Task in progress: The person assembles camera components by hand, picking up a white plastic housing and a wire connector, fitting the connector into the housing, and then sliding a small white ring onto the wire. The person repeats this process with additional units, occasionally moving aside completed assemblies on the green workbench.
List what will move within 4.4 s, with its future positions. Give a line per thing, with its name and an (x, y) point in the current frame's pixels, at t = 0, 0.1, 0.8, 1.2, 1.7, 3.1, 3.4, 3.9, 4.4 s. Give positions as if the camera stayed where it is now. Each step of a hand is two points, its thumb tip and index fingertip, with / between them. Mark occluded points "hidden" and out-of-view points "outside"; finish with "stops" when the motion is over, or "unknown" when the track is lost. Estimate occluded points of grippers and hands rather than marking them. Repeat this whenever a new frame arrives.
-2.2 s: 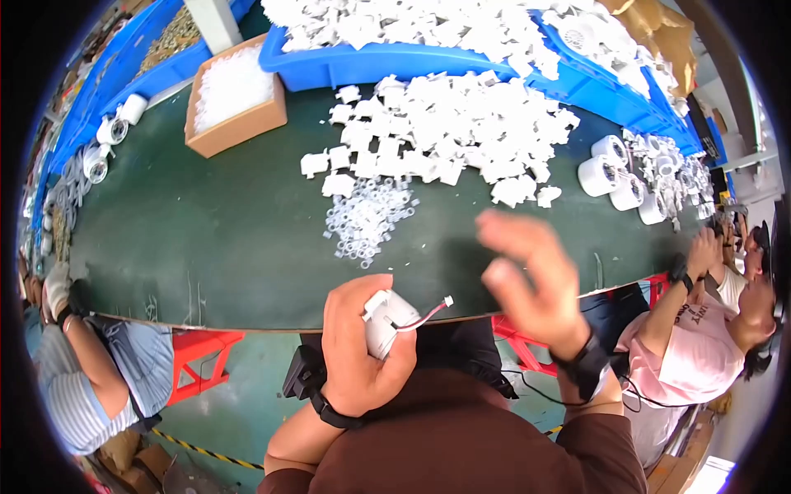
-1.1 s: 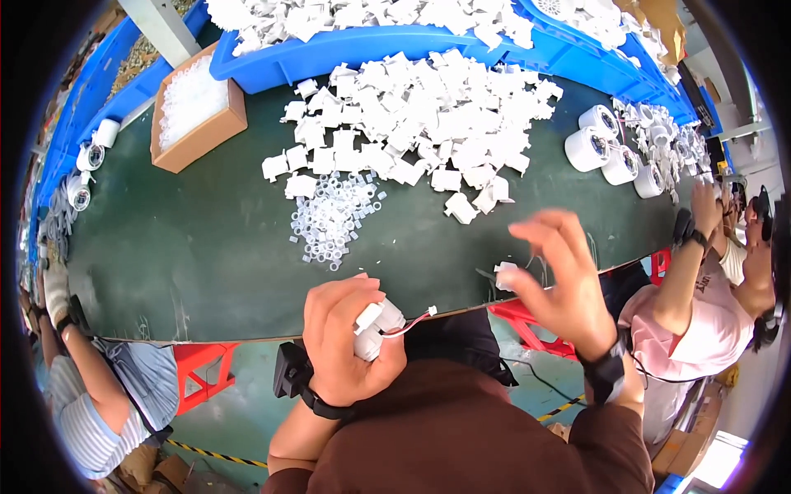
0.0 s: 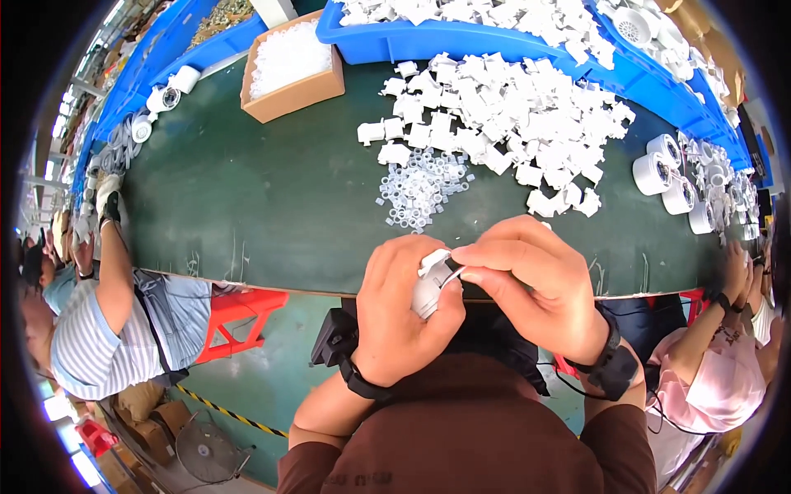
white cylindrical camera housing with wire: (433, 284) (430, 285) (445, 286) (439, 289) (425, 284) (385, 293) (387, 292) (391, 294) (397, 264)
small white plastic cover piece: (545, 226) (545, 226) (545, 226) (542, 234) (484, 279) (381, 274) (386, 274) (390, 274) (401, 245)
left hand: (452, 283)/(443, 251) (448, 283)/(440, 251) (458, 277)/(457, 257) (445, 273)/(446, 260) (431, 269)/(429, 254) (402, 283)/(394, 252) (400, 283)/(394, 252) (404, 284)/(400, 254) (418, 255)/(413, 223)
right hand: (479, 287)/(469, 232) (477, 279)/(463, 243) (472, 276)/(469, 264) (554, 247)/(561, 229) (484, 303)/(476, 256) (470, 241)/(463, 222) (423, 221)/(405, 184) (477, 235)/(458, 193) (507, 241)/(498, 220)

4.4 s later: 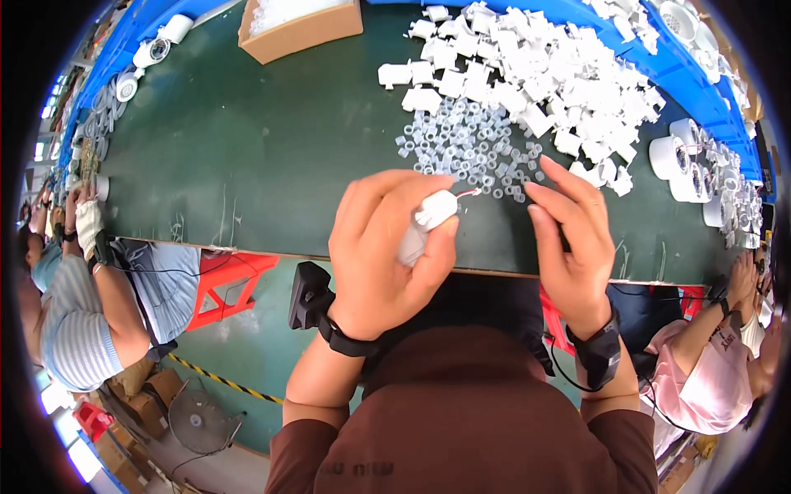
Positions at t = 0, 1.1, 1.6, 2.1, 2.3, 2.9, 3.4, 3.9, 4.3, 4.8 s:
white cylindrical camera housing with wire: (421, 230) (408, 231) (409, 235) (408, 240) (411, 245) (498, 253) (487, 259) (474, 260) (340, 227) (181, 44)
small white plastic cover piece: (438, 209) (418, 211) (419, 214) (415, 218) (423, 224) (495, 244) (486, 256) (486, 250) hidden hidden
left hand: (444, 221)/(444, 183) (425, 221)/(428, 184) (423, 226)/(426, 189) (423, 229)/(427, 190) (431, 235)/(436, 196) (476, 257)/(486, 232) (477, 264)/(486, 240) (477, 259)/(485, 244) (331, 229)/(328, 203) (417, 250)/(421, 236)
right hand: (538, 211)/(533, 187) (487, 253)/(482, 237) (405, 229)/(403, 216) (432, 228)/(433, 219) (455, 273)/(452, 272) (531, 261)/(521, 247) (504, 260)/(494, 241) (508, 244)/(492, 228) (561, 218)/(571, 195) (655, 172)/(687, 153)

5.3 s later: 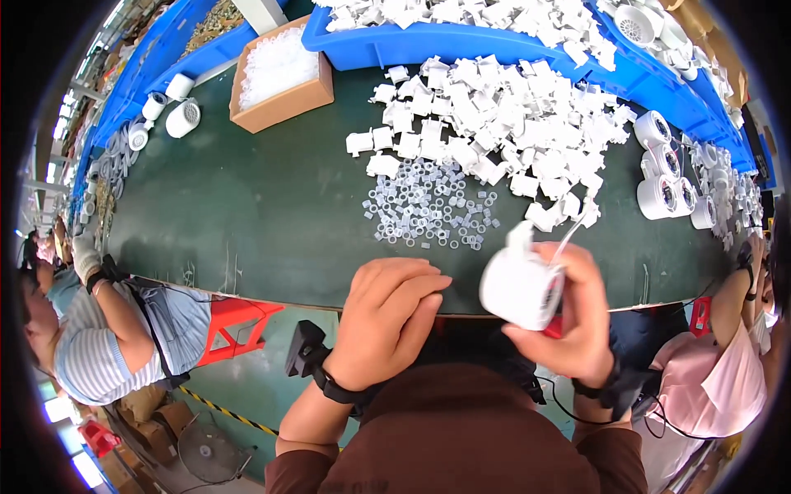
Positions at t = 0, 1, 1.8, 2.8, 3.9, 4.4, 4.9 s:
white cylindrical camera housing with wire: (522, 287) (437, 306) (408, 309) (409, 289) (435, 304) (429, 311) (425, 314)
small white plastic cover piece: hidden hidden (537, 225) (431, 286) (451, 292) stops
left hand: (433, 306)/(439, 277) (439, 300)/(444, 276) (418, 291)/(420, 283) (417, 300)/(418, 254) (446, 302)/(442, 278) (439, 305)/(444, 281) (442, 301)/(439, 293)
right hand: (514, 325)/(545, 248) (462, 297)/(463, 286) (543, 238)/(537, 206) (434, 310)/(430, 265) (500, 246)/(501, 236) (465, 299)/(453, 283) (462, 289)/(451, 278)

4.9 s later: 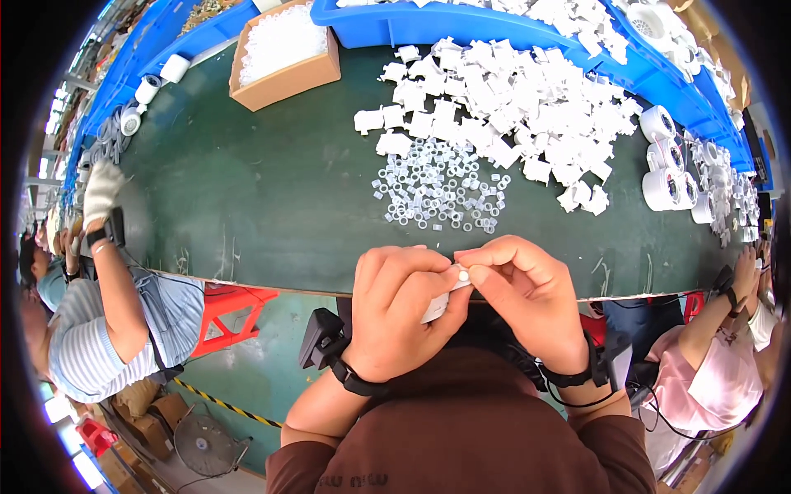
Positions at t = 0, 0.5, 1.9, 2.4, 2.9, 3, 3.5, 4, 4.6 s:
white cylindrical camera housing with wire: (442, 298) (223, 165) (162, 109) stops
white cylindrical camera housing with wire: (662, 190) (662, 190) (445, 296) (446, 290) (437, 282) (437, 282) (429, 290) (461, 309) (422, 289)
small white plastic cover piece: hidden hidden hidden hidden hidden hidden (589, 204) (523, 247) (509, 255)
left hand: (453, 285)/(453, 276) (261, 222)/(218, 186) (455, 302)/(451, 258) (453, 290)/(450, 257) (431, 273)/(440, 254) (437, 274)/(444, 255) (442, 273)/(442, 265) (472, 292)/(480, 285) (435, 278)/(437, 266)
right hand: (475, 273)/(464, 262) (635, 193)/(668, 177) (474, 303)/(472, 288) (497, 254)/(496, 249) (463, 269)/(467, 260) (463, 270)/(466, 259) (587, 217)/(591, 200) (540, 263)/(541, 253) (495, 284)/(502, 237)

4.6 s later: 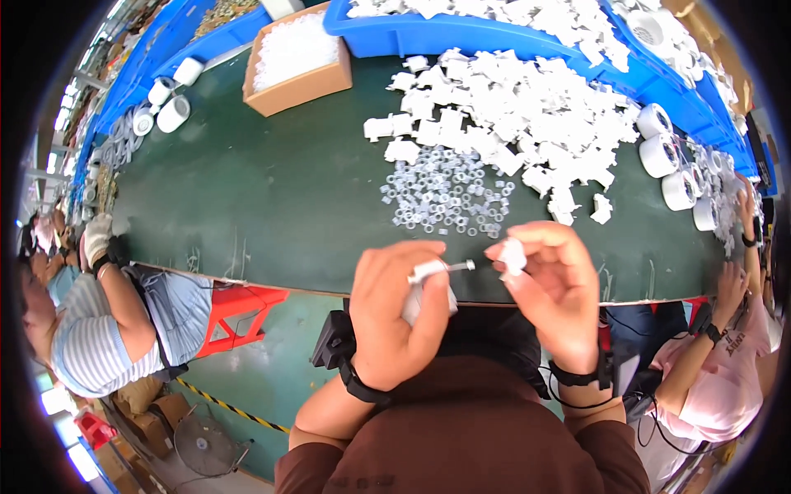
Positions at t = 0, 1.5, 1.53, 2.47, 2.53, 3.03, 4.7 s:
white cylindrical camera housing with wire: (659, 156) (659, 156) (659, 156) (659, 156) (659, 156) (659, 156) (472, 264)
small white plastic cover piece: (512, 257) (433, 267) (433, 269) (446, 288) (443, 288) (448, 279) hidden
left hand: (440, 280)/(443, 268) (436, 278)/(432, 250) (437, 278)/(433, 251) (441, 295)/(445, 267) (441, 297)/(441, 268) (444, 287)/(441, 276) (479, 295)/(462, 224)
right hand: (499, 286)/(505, 240) (502, 241)/(504, 229) (499, 240)/(501, 227) (468, 289)/(456, 273) (464, 292)/(452, 276) (466, 273)/(452, 256) (491, 301)/(501, 251)

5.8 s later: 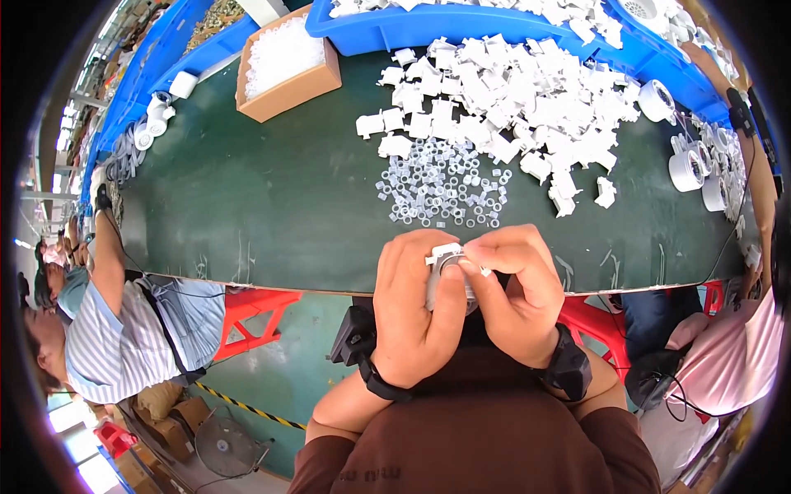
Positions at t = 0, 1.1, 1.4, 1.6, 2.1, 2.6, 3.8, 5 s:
white cylindrical camera housing with wire: (447, 278) (445, 299) (460, 308) (450, 308) (405, 278) (401, 275) (405, 288) (424, 289)
small white plastic cover piece: hidden (561, 215) (485, 257) (471, 252) (444, 276) (433, 269) (425, 272) (448, 275)
left hand: (450, 271)/(450, 248) (438, 276)/(453, 273) (476, 293)/(480, 277) (459, 288)/(469, 276) (412, 274)/(424, 242) (426, 290)/(425, 243) (429, 279)/(423, 252) (448, 281)/(453, 253)
right hand: (467, 267)/(470, 259) (567, 216)/(567, 193) (489, 273)/(487, 232) (481, 264)/(470, 226) (450, 299)/(441, 256) (437, 288)/(438, 253) (451, 278)/(446, 272) (472, 277)/(459, 265)

